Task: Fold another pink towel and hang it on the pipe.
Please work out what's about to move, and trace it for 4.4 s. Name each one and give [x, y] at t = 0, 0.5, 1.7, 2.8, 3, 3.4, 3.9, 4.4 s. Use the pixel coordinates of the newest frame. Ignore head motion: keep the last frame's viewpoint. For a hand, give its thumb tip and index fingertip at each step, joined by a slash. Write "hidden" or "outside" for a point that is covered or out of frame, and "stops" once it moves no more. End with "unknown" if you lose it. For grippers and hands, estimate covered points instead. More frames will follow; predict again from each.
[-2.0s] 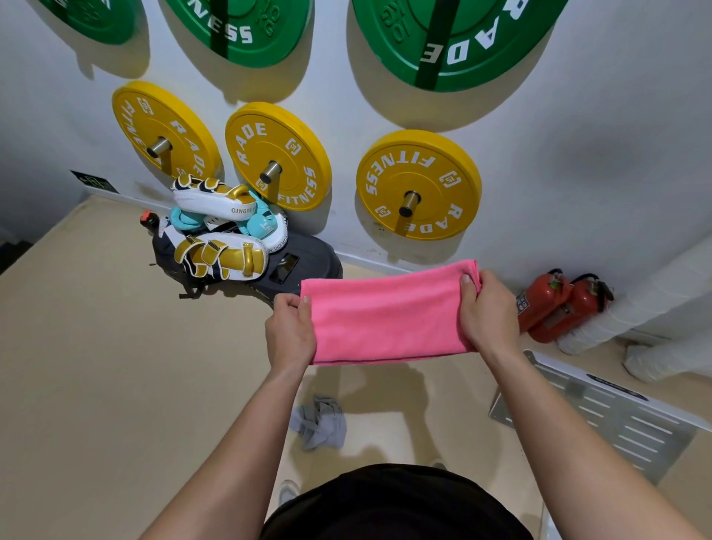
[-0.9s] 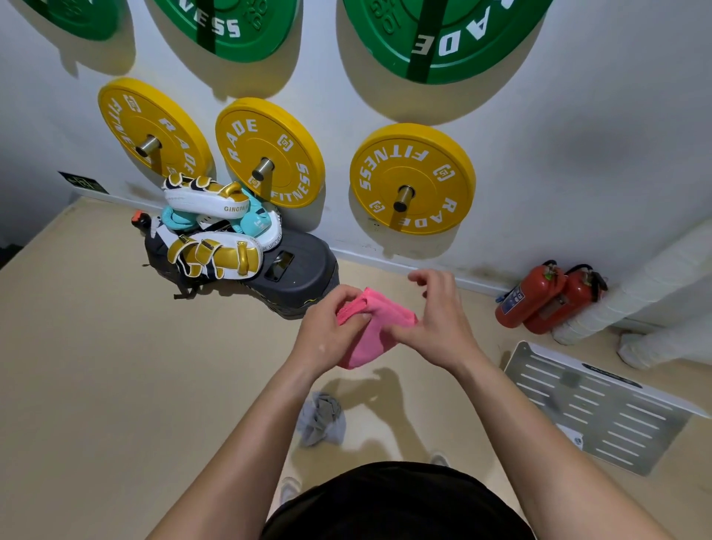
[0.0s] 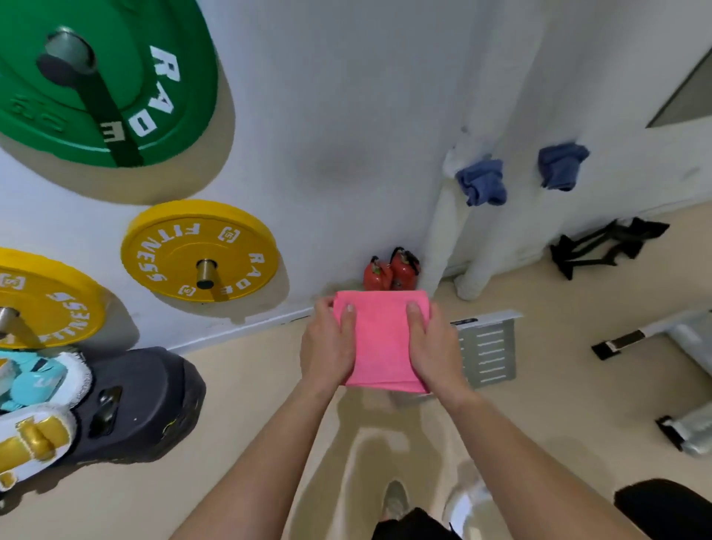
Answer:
pink towel: [382, 340] [549, 138] outside outside outside outside outside outside
left hand: [346, 302]/[336, 301] [523, 104]/[515, 104] outside outside outside outside outside outside
right hand: [415, 301]/[413, 312] [607, 91]/[591, 116] outside outside outside outside outside outside

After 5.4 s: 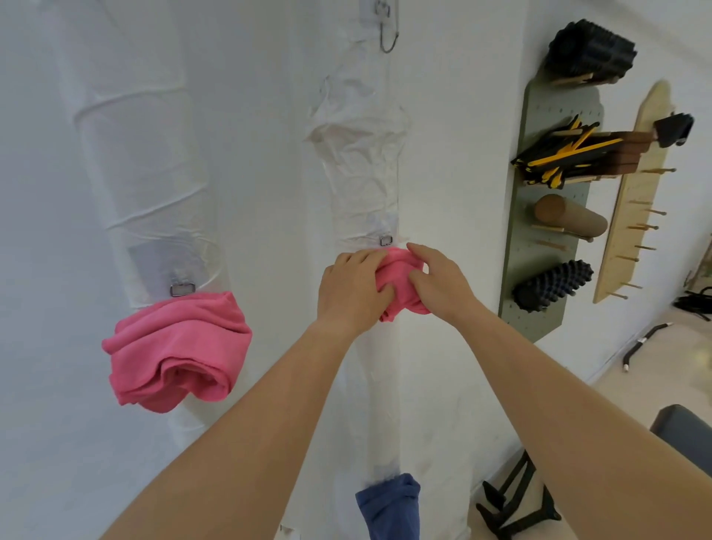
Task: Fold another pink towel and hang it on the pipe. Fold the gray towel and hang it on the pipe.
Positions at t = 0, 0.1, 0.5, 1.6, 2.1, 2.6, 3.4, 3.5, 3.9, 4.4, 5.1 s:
pink towel: [399, 283] [400, 282] [385, 284] hidden hidden hidden hidden hidden hidden hidden hidden
left hand: [389, 284]/[395, 251] [391, 275]/[391, 249] [363, 272]/[355, 248] unknown

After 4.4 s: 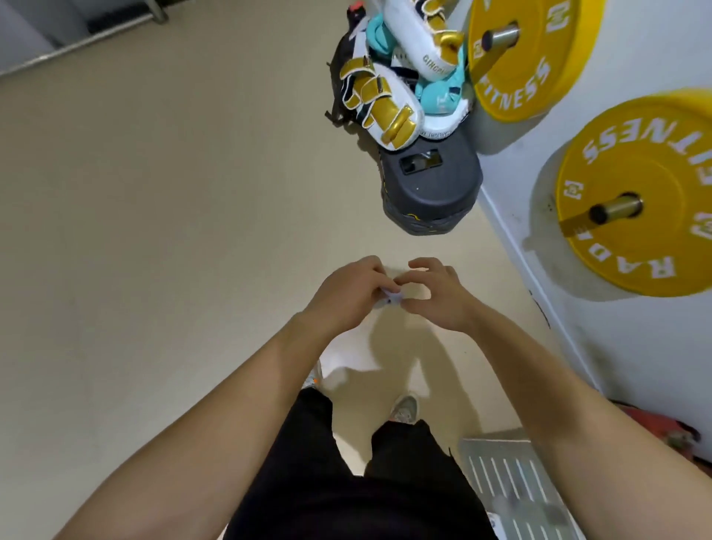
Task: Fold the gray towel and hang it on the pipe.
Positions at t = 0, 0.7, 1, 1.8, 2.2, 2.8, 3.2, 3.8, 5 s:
gray towel: [392, 296] [552, 383] [574, 370] [612, 343] [619, 340] [618, 333] [605, 297] [558, 318] [556, 340]
left hand: [390, 293]/[396, 291] [535, 293]/[543, 298] [565, 283]/[569, 284] [656, 270]/[662, 266] [578, 257]/[578, 274] [619, 278]/[610, 291] [526, 244]/[529, 248] [558, 259]/[557, 260] [554, 267]/[543, 277]
right hand: [402, 302]/[390, 284] [568, 334]/[574, 309] [620, 334]/[612, 354] [662, 296]/[672, 302] outside [695, 275]/[683, 280] outside [601, 262]/[611, 270] [596, 316]/[609, 283]

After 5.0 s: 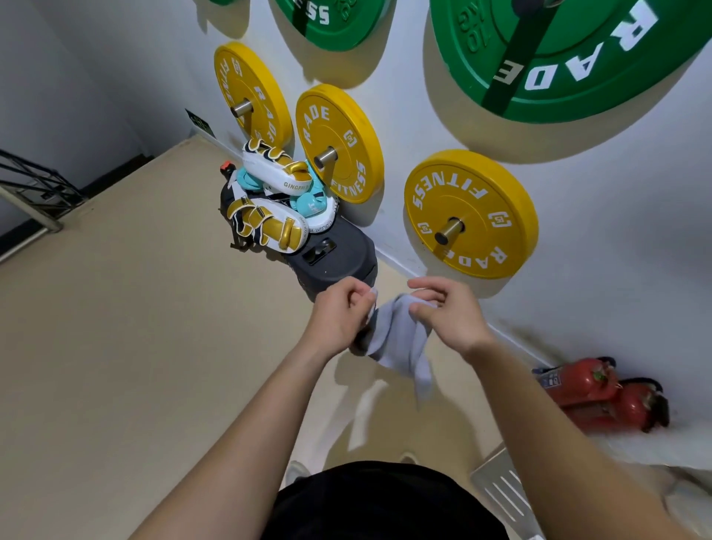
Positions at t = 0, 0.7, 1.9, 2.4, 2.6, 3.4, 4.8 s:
gray towel: [397, 336] [395, 372] [359, 359] [367, 338] [361, 328] [346, 330] [331, 305]
left hand: [372, 292]/[370, 301] [367, 343]/[380, 337] [366, 320]/[359, 320] [341, 311]/[341, 310] [320, 310]/[326, 307] [254, 334]/[264, 328] [273, 266]/[269, 273]
right hand: [414, 310]/[409, 287] [385, 325]/[397, 310] [367, 326]/[370, 296] [363, 285]/[348, 276] [366, 281]/[352, 277] [420, 274]/[406, 272] [404, 294]/[419, 300]

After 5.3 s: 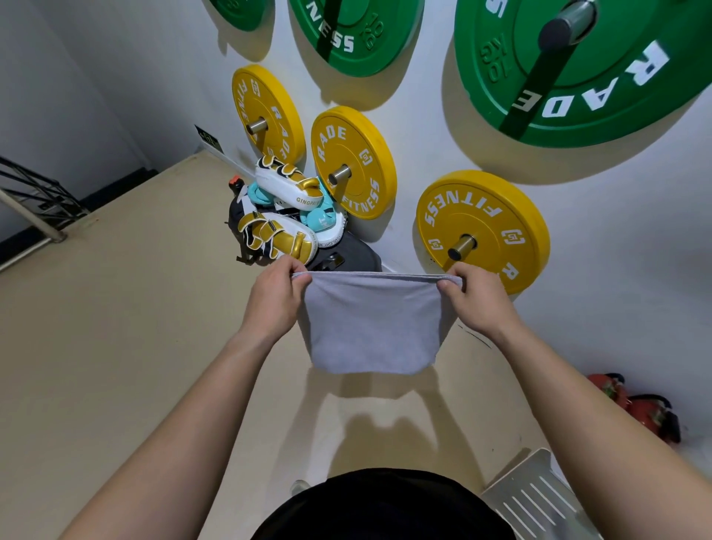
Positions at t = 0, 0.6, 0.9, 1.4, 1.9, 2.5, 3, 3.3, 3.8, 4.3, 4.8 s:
gray towel: [375, 321] [369, 326] [375, 318] [367, 349] [357, 337] [354, 345] [343, 343] [347, 356] [353, 359] [364, 365] [455, 350]
left hand: [304, 273]/[304, 279] [296, 265]/[288, 276] [352, 302]/[346, 312] [359, 332]/[362, 321] [343, 324]/[354, 320] [324, 316]/[316, 324] [308, 315]/[302, 316] [287, 330]/[290, 329] [316, 331]/[311, 324] [313, 350]/[322, 343] [431, 342]/[426, 334]
right hand: [442, 278]/[448, 288] [448, 265]/[443, 277] [402, 302]/[399, 313] [375, 332]/[367, 326] [369, 323]/[361, 316] [368, 336]/[358, 331] [377, 345]/[365, 342] [381, 340]/[370, 342] [370, 341]/[362, 341] [396, 338]/[386, 344] [493, 332]/[489, 338]

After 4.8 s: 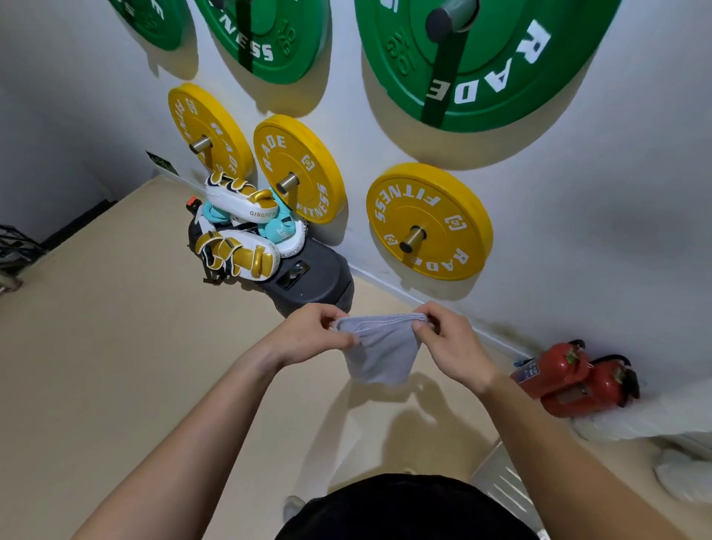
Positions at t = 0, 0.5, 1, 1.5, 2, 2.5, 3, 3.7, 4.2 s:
gray towel: [382, 346] [528, 330] [619, 332] [685, 370] outside outside outside hidden hidden
left hand: [355, 342]/[353, 335] [540, 298]/[543, 294] [551, 368]/[552, 349] [555, 274]/[558, 283] outside outside outside unknown
right hand: [418, 322]/[414, 329] [589, 326]/[586, 308] [702, 251]/outside outside outside outside outside unknown

